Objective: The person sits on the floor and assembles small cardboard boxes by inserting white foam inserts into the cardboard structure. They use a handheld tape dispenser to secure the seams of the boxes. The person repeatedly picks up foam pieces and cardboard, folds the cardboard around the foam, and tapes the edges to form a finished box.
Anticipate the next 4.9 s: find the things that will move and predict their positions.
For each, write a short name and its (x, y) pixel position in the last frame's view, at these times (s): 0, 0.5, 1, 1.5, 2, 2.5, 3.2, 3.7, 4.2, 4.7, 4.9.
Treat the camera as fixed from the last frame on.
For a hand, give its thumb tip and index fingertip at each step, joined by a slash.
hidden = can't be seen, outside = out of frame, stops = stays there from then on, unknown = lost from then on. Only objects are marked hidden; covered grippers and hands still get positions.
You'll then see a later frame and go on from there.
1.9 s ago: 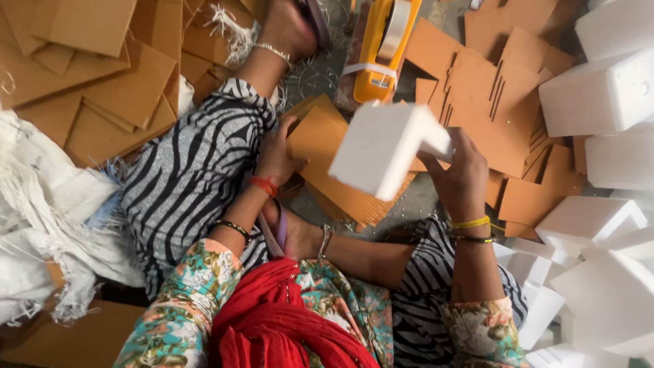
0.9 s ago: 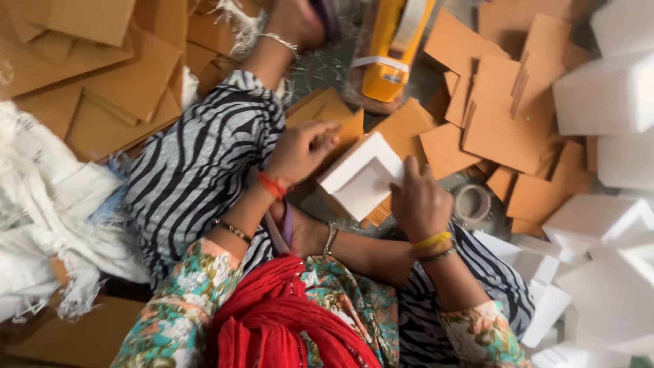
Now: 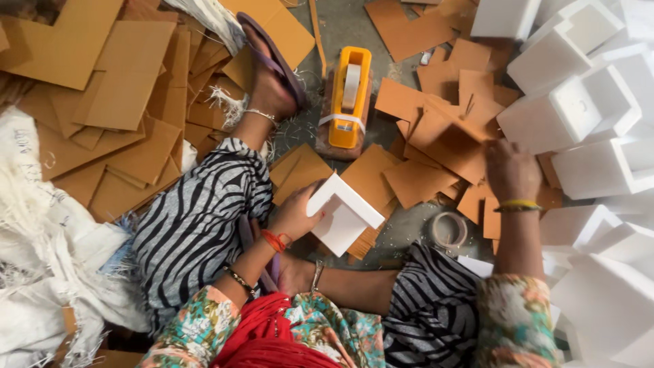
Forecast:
white foam corner piece: (342, 213) (343, 219) (335, 190) (362, 213) (355, 206) (335, 212) (333, 197) (315, 214) (309, 202) (314, 211) (322, 201)
orange-brown L-shaped cardboard liner: (453, 138) (352, 195) (323, 219) (339, 233) (337, 233) (329, 231) (312, 226) (296, 220) (294, 216) (299, 218) (306, 212)
tan L-shaped cardboard cover: (358, 184) (358, 184) (358, 184) (358, 184) (358, 184) (364, 179) (336, 183) (330, 194) (324, 182) (325, 185) (321, 179)
left hand: (323, 212)/(322, 181) (330, 216)/(330, 182) (327, 200)/(331, 179) (345, 210)/(341, 187) (329, 212)/(331, 178) (307, 219)/(310, 181) (313, 197)/(331, 170) (285, 205)/(307, 187) (276, 197)/(302, 166) (283, 201)/(314, 176) (292, 198)/(309, 175)
right hand: (489, 153)/(492, 148) (385, 234)/(369, 196) (341, 266)/(325, 227) (338, 284)/(340, 234) (396, 214)/(395, 218) (392, 184)/(409, 181) (361, 185)/(352, 193) (358, 255)/(356, 250) (343, 216)/(341, 186) (343, 226)/(336, 192) (345, 242)/(344, 189)

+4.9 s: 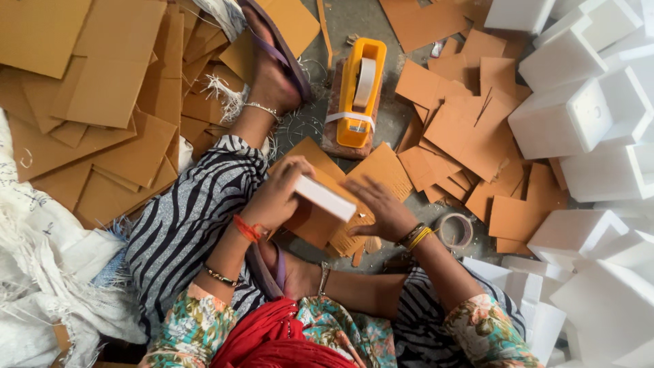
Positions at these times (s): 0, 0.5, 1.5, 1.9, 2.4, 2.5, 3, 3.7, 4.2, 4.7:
white foam corner piece: (324, 198) (293, 154) (334, 162) (342, 161) (353, 172) (357, 191) (334, 156) (347, 179) (361, 176) (355, 179)
orange-brown L-shaped cardboard liner: (313, 221) (294, 188) (329, 198) (334, 195) (344, 200) (346, 208) (342, 181) (334, 208) (347, 209) (341, 210)
tan L-shaped cardboard cover: (322, 176) (290, 138) (329, 152) (339, 150) (350, 163) (345, 172) (297, 155) (316, 170) (335, 166) (331, 172)
left hand: (292, 196)/(309, 172) (263, 164)/(255, 133) (335, 169)/(328, 145) (319, 170)/(333, 146) (326, 182)/(340, 162) (328, 193)/(343, 179) (283, 168)/(291, 151) (345, 180)/(347, 163) (346, 183)/(349, 161) (343, 177)/(355, 167)
right hand: (349, 238)/(345, 182) (344, 240)/(334, 205) (371, 115)/(370, 125) (349, 174)/(370, 158) (370, 153)/(366, 159) (380, 168)/(371, 159) (374, 174)/(384, 147) (377, 94)/(381, 106) (365, 188)/(383, 179) (382, 147)/(385, 147)

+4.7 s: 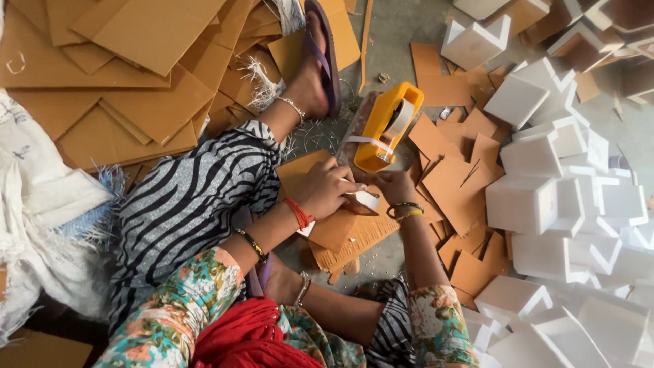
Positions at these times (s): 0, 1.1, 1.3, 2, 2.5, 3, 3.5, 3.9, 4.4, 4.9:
white foam corner piece: (360, 201) (354, 194) (356, 192) (361, 193) (357, 216) (392, 228) (338, 195) (334, 188) (335, 194) (354, 217)
orange-brown L-shaped cardboard liner: (336, 225) (328, 215) (328, 215) (332, 218) (328, 235) (360, 246) hidden hidden hidden hidden
tan L-shaped cardboard cover: (360, 189) (358, 184) (359, 182) (365, 184) (362, 203) (387, 195) (357, 224) (350, 219) (354, 219) (350, 260)
left hand: (349, 195)/(364, 190) (353, 187)/(353, 184) (355, 184)/(354, 182) (360, 182)/(354, 181) (350, 212)/(355, 207) (363, 207)/(353, 187) (353, 203)/(351, 172) (351, 190)/(351, 173) (357, 210)/(350, 172) (347, 267)/(372, 227)
right hand: (374, 179)/(374, 179) (397, 164)/(387, 159) (397, 127)/(393, 141) (353, 194)/(359, 173) (362, 200)/(358, 194) (422, 218)/(410, 196) (392, 146)/(392, 142) (365, 207)/(367, 201) (373, 151)/(370, 161) (371, 232)/(371, 210)

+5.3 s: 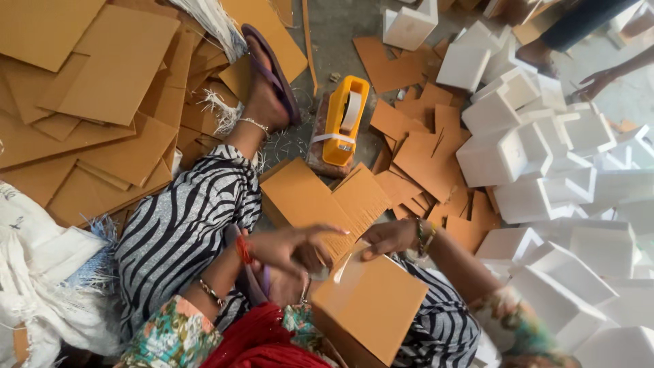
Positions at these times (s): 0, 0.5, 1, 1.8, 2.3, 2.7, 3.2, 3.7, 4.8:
white foam corner piece: (493, 155) (493, 155) (485, 164) (349, 216) (352, 218) (328, 238) (331, 237) (321, 231) (327, 218)
orange-brown L-shaped cardboard liner: (431, 156) (431, 156) (431, 156) (431, 156) (431, 156) (431, 156) (431, 156) (417, 161) (329, 266)
left hand: (312, 276)/(338, 229) (300, 224)/(301, 200) (295, 232)/(302, 199) (289, 221)/(276, 180) (287, 224)/(274, 183) (286, 221)/(275, 180) (320, 234)/(319, 201) (307, 228)/(309, 197) (314, 226)/(316, 202)
right hand: (372, 227)/(370, 226) (544, 133)/(551, 111) (493, 180)/(516, 179) (371, 207)/(382, 193) (368, 214)/(375, 183) (344, 235)/(355, 204) (360, 213)/(357, 194) (422, 209)/(431, 179) (342, 317)/(328, 273)

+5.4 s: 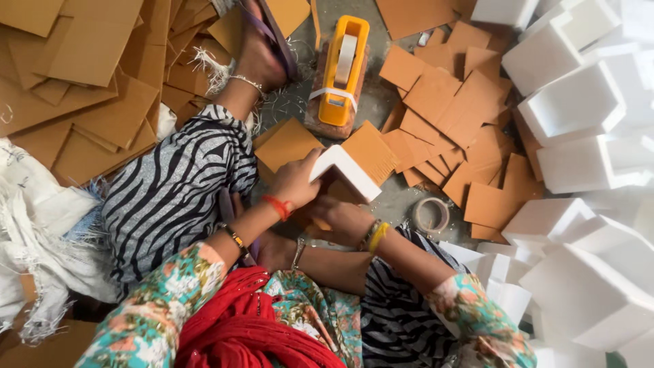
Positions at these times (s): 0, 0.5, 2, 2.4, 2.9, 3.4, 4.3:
white foam corner piece: (343, 172) (333, 176) (340, 150) (333, 147) (344, 176) (312, 148) (333, 141)
orange-brown L-shaped cardboard liner: (335, 194) (324, 198) (322, 181) (316, 178) (331, 194) (315, 172) (312, 176)
tan L-shaped cardboard cover: (332, 146) (367, 145) (342, 135) (337, 133) (347, 148) (317, 123) (329, 130)
left hand: (319, 180)/(321, 147) (308, 188)/(306, 150) (314, 148)/(326, 129) (313, 148)/(328, 132) (306, 166)/(325, 155) (297, 130)/(301, 113) (332, 140)/(327, 131)
right hand: (314, 237)/(308, 216) (420, 137)/(391, 139) (352, 166)/(362, 179) (365, 120)/(362, 126) (382, 144)/(374, 142) (340, 153)/(344, 134) (353, 163)/(353, 180)

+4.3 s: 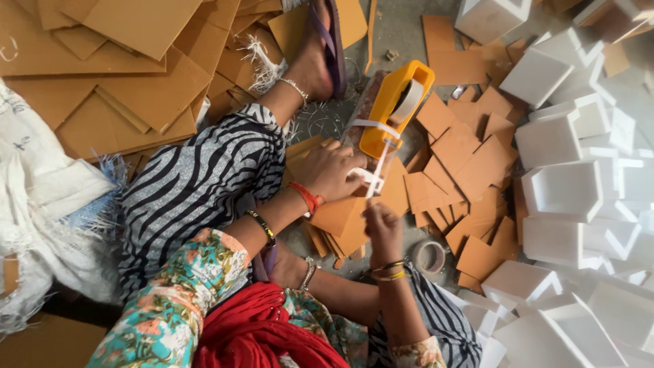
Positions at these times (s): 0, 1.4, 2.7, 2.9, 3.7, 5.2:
white foam corner piece: (362, 180) (376, 161) (371, 183) stops
orange-brown L-shaped cardboard liner: (337, 212) (364, 190) (345, 209) stops
tan L-shaped cardboard cover: (360, 167) (358, 141) (369, 170) (370, 174) stops
left hand: (361, 178)/(358, 168) (359, 171)/(362, 149) (366, 188)/(373, 173) stops
right hand: (371, 203)/(366, 219) (389, 199)/(403, 180) (423, 132)/(417, 141) (408, 125)/(399, 135) (419, 99)/(419, 104) (417, 97)/(412, 108)

